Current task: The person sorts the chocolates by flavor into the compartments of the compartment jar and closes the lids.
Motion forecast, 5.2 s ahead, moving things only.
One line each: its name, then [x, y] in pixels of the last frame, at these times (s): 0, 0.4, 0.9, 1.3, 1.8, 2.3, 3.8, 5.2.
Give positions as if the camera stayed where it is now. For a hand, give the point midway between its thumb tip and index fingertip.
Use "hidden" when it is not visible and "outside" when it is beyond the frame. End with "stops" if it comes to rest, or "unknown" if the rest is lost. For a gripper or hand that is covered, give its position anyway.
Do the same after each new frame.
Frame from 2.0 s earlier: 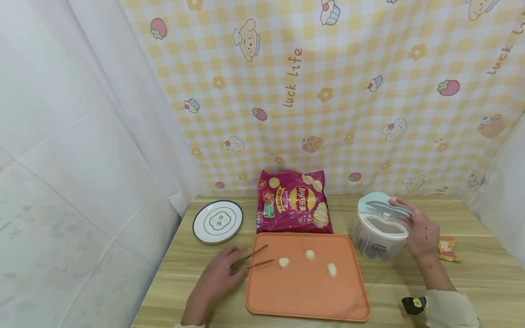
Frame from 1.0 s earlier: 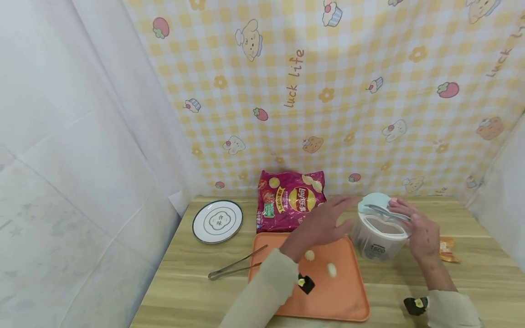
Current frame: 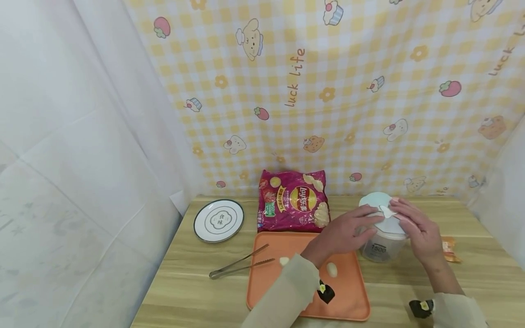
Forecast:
left hand: [380, 226] [379, 228] [382, 231] [386, 229] [392, 229] [400, 229] [398, 230] [395, 222]
right hand: [397, 214] [396, 215] [400, 216] [395, 207] [391, 202] [396, 205] [406, 217] [413, 220]

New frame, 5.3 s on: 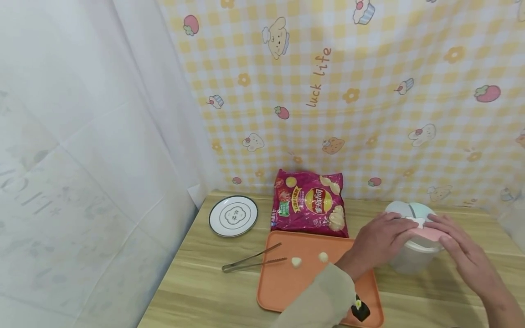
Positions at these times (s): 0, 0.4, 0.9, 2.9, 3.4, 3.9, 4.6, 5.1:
left hand: [417, 231] [414, 225] [410, 222] [281, 241] [253, 256] [253, 263] [252, 263] [256, 262]

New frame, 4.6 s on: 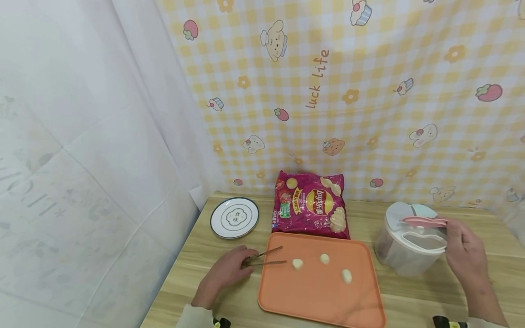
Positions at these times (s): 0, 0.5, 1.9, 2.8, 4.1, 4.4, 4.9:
metal tongs: [260, 260] [262, 260] [272, 265] [279, 261] stops
left hand: [252, 265] [256, 263] [267, 272] [273, 267] stops

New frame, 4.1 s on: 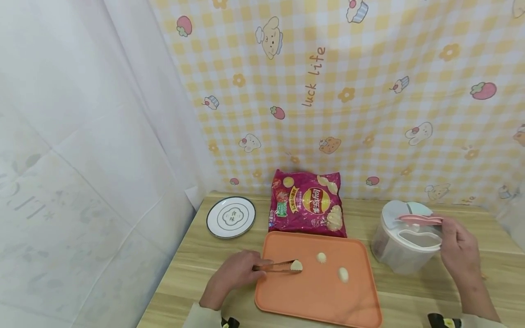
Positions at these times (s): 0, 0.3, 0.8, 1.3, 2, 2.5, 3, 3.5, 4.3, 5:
metal tongs: [272, 267] [272, 267] [274, 266] [295, 258] [353, 250] [385, 238] [390, 237] [388, 236] [361, 242] [320, 268]
white heart-shaped chocolate: [296, 266] [297, 264] [300, 263] [320, 253] [381, 248] [412, 234] [418, 234] [411, 245] [401, 263] [401, 263]
left hand: [267, 272] [267, 271] [268, 270] [287, 262] [341, 255] [372, 244] [377, 241] [377, 241] [352, 246] [315, 269]

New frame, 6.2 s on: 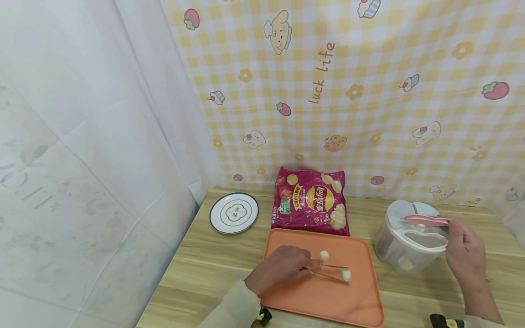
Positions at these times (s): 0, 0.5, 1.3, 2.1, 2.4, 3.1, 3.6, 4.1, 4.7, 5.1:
metal tongs: [321, 271] [319, 265] [317, 269] [318, 273] [319, 273] [320, 269] [341, 256] [372, 248] [391, 245] [392, 246]
white oval chocolate: [346, 274] [346, 274] [346, 274] [346, 279] [345, 279] [349, 273] [372, 256] [404, 244] [421, 238] [422, 238]
left hand: [316, 272] [313, 268] [311, 272] [307, 279] [307, 280] [310, 274] [333, 259] [362, 251] [380, 249] [382, 250]

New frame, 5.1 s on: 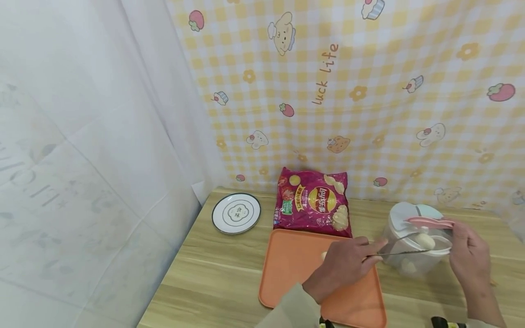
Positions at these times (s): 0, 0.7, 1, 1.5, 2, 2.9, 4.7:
metal tongs: [395, 248] [392, 248] [391, 247] [383, 250] [348, 253] [306, 259] [308, 254]
white oval chocolate: [426, 241] [407, 255] [399, 261] stops
white round chocolate: [324, 256] [324, 256] [324, 256] [324, 256] [324, 256] [324, 256] [333, 249]
left hand: [385, 252] [385, 252] [384, 252] [373, 254] [345, 255] [304, 262] [304, 258]

